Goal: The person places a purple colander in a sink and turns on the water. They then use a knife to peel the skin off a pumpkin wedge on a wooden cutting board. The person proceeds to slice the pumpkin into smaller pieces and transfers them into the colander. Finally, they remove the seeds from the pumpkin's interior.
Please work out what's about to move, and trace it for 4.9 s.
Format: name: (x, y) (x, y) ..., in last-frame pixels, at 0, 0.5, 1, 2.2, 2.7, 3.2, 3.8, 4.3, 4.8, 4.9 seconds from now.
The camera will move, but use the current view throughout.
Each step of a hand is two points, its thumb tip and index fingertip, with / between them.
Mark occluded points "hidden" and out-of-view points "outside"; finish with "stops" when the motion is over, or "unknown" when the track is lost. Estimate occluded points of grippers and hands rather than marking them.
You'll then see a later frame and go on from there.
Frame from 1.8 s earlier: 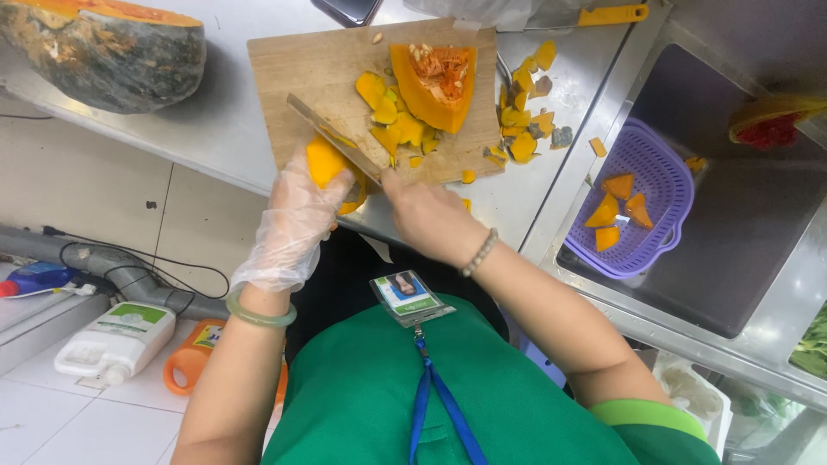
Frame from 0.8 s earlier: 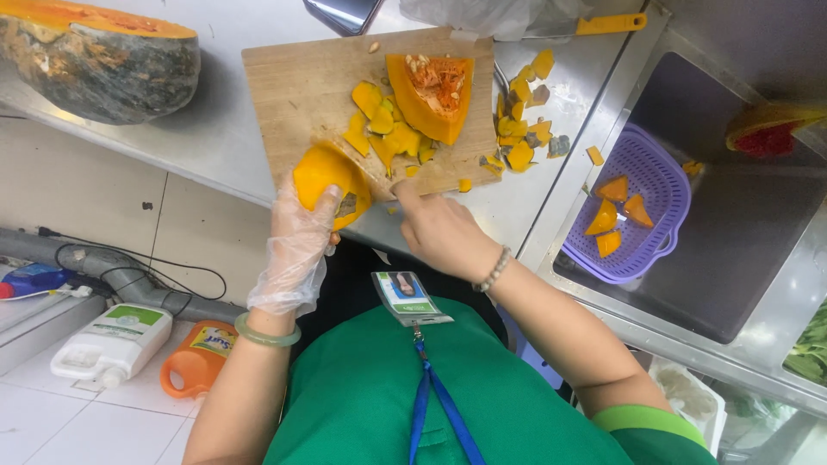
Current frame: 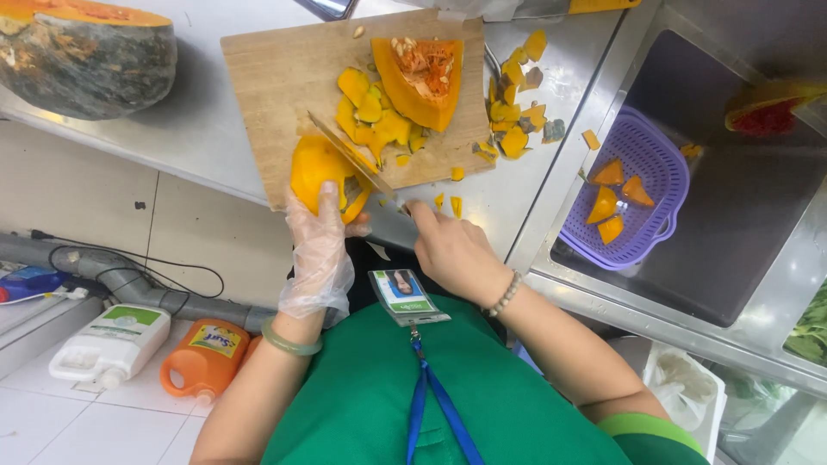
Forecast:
peeled pumpkin chunk: (327, 176) (329, 170) (316, 168) (328, 142) (327, 143) (316, 160) (338, 173) (318, 163) (318, 168) (317, 159)
cleaver with brown handle: (362, 164) (355, 146) (355, 119) (389, 206) (383, 205) (354, 174) (343, 129) (354, 172) (329, 121) (346, 123)
left hand: (327, 177)/(312, 172) (344, 159)/(296, 147) (306, 158)/(275, 141) (310, 142)/(292, 115) (301, 131)/(266, 127) (353, 165)/(294, 132) (360, 194)/(312, 153) (345, 179)/(306, 157) (340, 177)/(299, 151) (334, 177)/(299, 155)
right hand: (422, 235)/(412, 215) (400, 215)/(398, 197) (403, 188)/(393, 160) (458, 234)/(436, 206) (448, 244)/(437, 221) (422, 239)/(405, 209) (397, 198)/(391, 182) (416, 237)/(403, 209) (389, 195)/(381, 168) (396, 204)/(388, 176)

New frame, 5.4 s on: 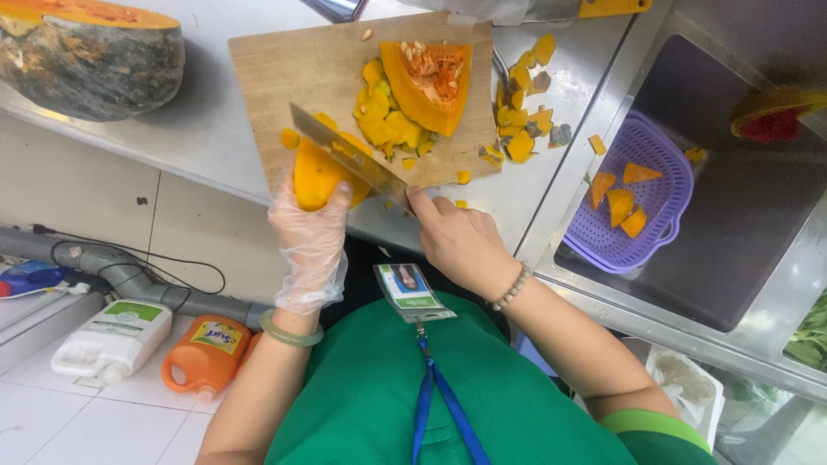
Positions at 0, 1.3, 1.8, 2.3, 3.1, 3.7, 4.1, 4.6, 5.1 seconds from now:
peeled pumpkin chunk: (329, 172) (257, 166) (269, 171) (265, 173) (273, 172) (275, 172) (279, 176) (280, 179) (284, 171)
cleaver with brown handle: (362, 164) (340, 154) (320, 167) stops
black smartphone: (335, 8) (335, 8) (335, 8) (335, 8) (335, 8) outside outside outside outside
left hand: (353, 178)/(315, 152) (276, 186)/(219, 145) (277, 195)/(239, 141) (271, 201)/(241, 146) (278, 200)/(253, 145) (281, 200)/(255, 145) (284, 202)/(259, 151) (288, 202)/(264, 150) (289, 196)/(270, 145)
right hand: (427, 226)/(416, 202) (383, 206)/(385, 176) outside outside (404, 1)/outside outside outside outside outside

